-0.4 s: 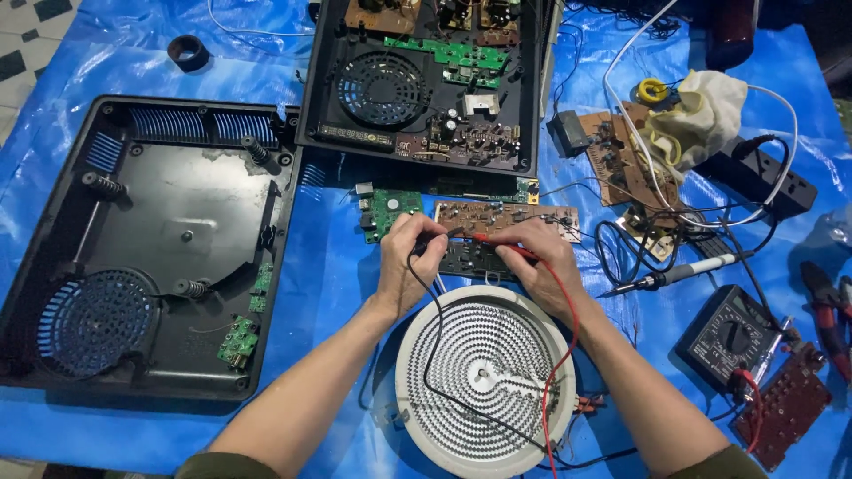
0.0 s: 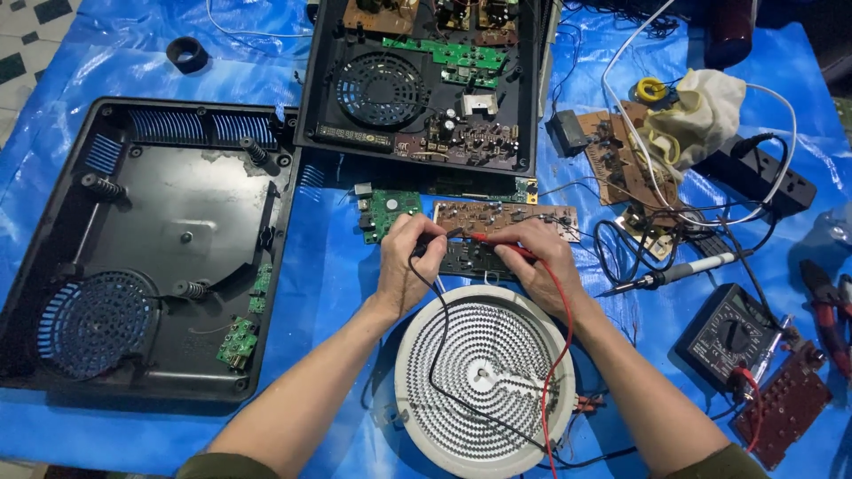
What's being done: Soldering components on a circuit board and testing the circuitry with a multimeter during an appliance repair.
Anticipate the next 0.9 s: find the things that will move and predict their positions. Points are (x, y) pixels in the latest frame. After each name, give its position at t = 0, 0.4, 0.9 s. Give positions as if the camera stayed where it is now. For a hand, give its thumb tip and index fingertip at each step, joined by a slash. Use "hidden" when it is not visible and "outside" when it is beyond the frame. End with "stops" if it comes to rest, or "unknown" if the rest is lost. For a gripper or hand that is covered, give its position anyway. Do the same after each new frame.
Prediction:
red multimeter probe: (501, 243) (510, 242) (556, 230)
right hand: (500, 249)/(489, 237) (505, 245)/(496, 235) (546, 234)/(546, 225)

